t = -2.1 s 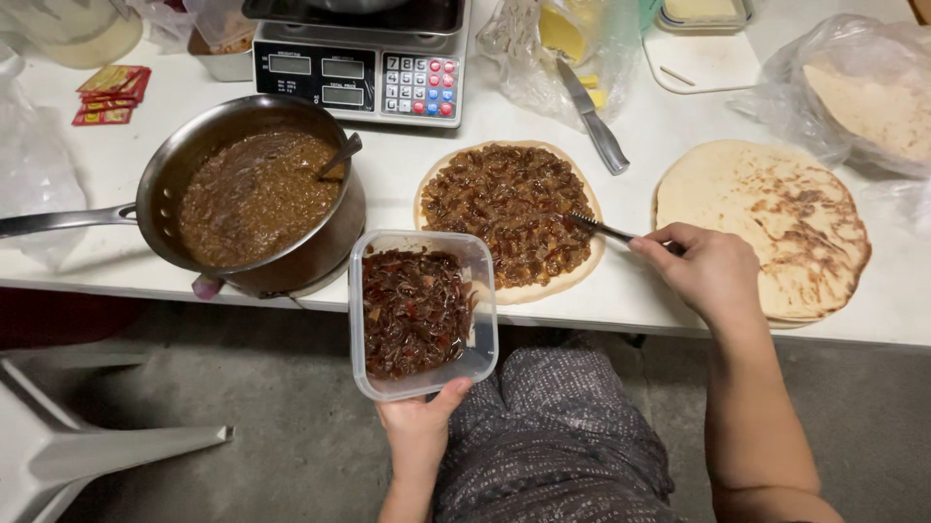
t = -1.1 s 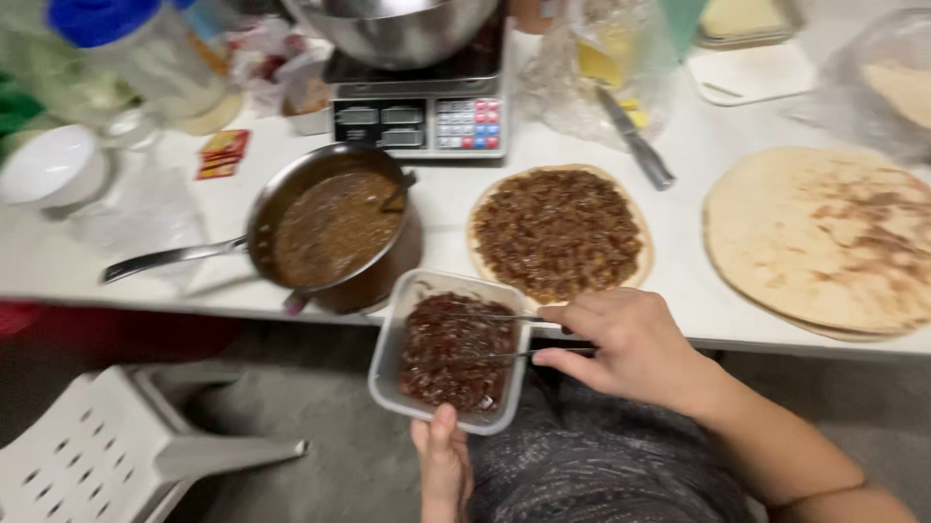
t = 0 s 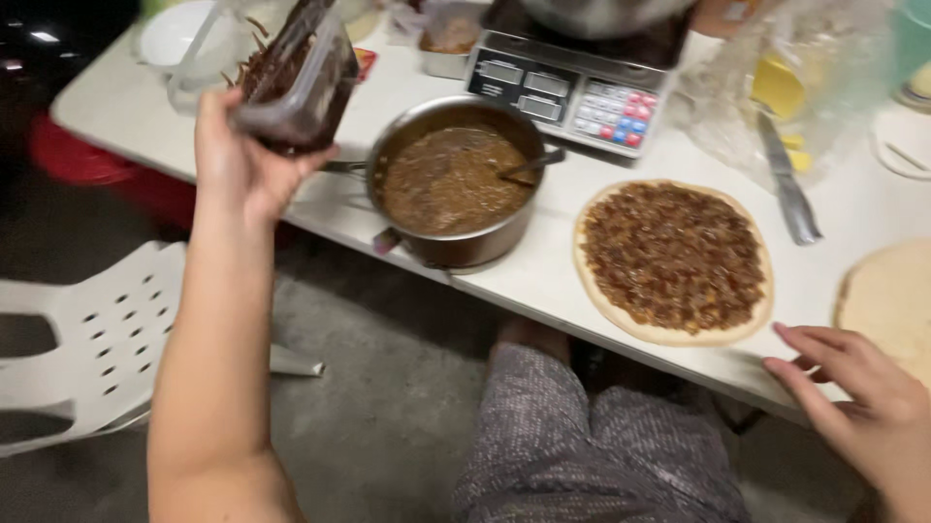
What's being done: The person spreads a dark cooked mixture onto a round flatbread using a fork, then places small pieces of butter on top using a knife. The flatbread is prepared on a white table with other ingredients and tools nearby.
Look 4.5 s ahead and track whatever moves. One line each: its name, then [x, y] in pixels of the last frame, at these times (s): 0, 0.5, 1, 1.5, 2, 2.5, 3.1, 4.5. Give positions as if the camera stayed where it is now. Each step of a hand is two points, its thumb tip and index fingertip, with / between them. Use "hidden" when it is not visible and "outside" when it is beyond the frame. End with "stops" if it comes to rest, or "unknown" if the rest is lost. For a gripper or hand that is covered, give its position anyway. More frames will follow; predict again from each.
clear plastic container of dark shredded topping: [291, 80] [370, 102] [372, 112] stops
metal tongs: [295, 36] [408, 87] [404, 96] stops
steel knife: [786, 179] [786, 179] [786, 179] [786, 179] [786, 179] [762, 190] [805, 205] [711, 282]
small piece of butter: [799, 160] [799, 160] [799, 160] [799, 160] [799, 160] [799, 160] [799, 160] [643, 220]
left hand: [234, 76]/[283, 67] [372, 81]/[371, 100] [344, 65]/[245, 77] [451, 319]/[462, 327] [503, 330]/[518, 345] [682, 288]/[681, 275] [745, 171]/[741, 170] [622, 223]/[622, 209]
right hand: [775, 366]/[787, 324] [909, 436]/outside [918, 428]/outside [904, 434]/[928, 409] [805, 391]/[820, 362] [743, 226]/[760, 200] [784, 225]/[785, 220] [702, 320]/[704, 292]

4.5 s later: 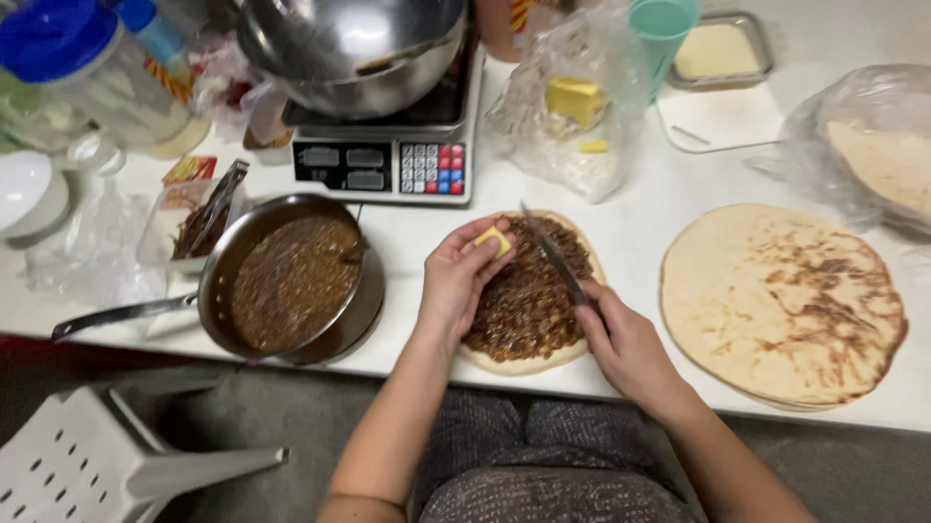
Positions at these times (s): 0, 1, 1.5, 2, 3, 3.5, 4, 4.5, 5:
steel knife: [569, 279] [561, 311] [583, 336] [571, 359] [563, 330] [561, 328] [563, 363] [600, 345] [604, 345]
small piece of butter: [493, 241] [498, 271] [500, 290] [507, 318] [497, 292] [497, 295] [485, 309] hidden hidden
left hand: [493, 239]/[492, 224] [516, 273]/[514, 252] [501, 274]/[509, 259] [504, 303]/[515, 284] [513, 292]/[515, 274] [515, 294]/[517, 275] [502, 309]/[508, 295] [445, 243]/[444, 234] [438, 240]/[438, 229]
right hand: [584, 308]/[580, 281] [593, 356]/[574, 316] [605, 357]/[587, 314] [603, 372]/[571, 344] [586, 374]/[569, 331] [590, 368]/[569, 329] [591, 381]/[566, 347] [620, 371]/[606, 330] [622, 372]/[607, 330]

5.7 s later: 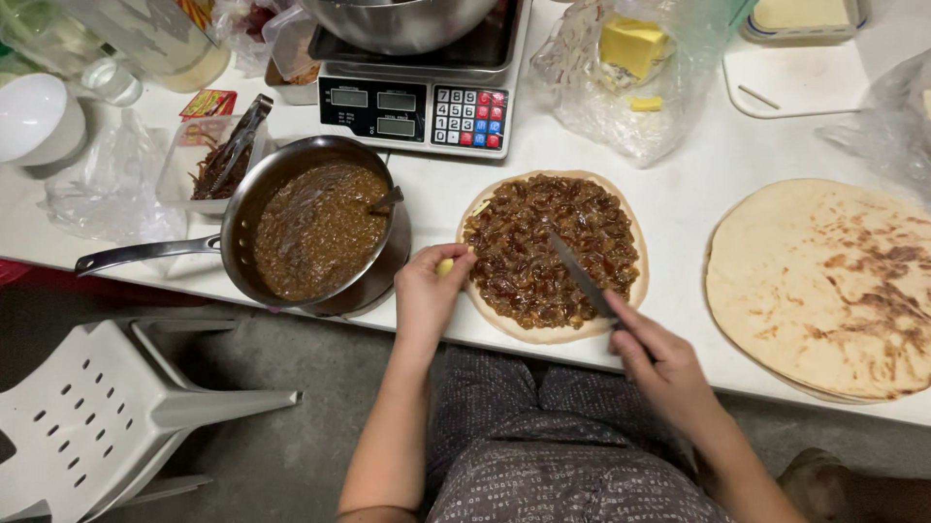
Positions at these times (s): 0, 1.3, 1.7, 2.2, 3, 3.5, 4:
steel knife: [596, 298] [606, 308] [592, 304] [594, 305] [604, 338] [591, 309] [591, 301]
small piece of butter: [445, 266] [510, 258] [528, 251] [533, 257] [531, 280] [518, 266] [520, 265]
left hand: [471, 258]/[465, 250] [520, 254]/[525, 222] [541, 256]/[539, 219] [549, 262]/[549, 226] [544, 280]/[555, 262] [538, 262]/[539, 247] [543, 261]/[543, 247]
right hand: [613, 341]/[605, 296] [619, 343]/[614, 295] [611, 351]/[602, 307] [613, 349]/[603, 308] [633, 358]/[603, 324] [608, 353]/[601, 308] [607, 345]/[599, 303]

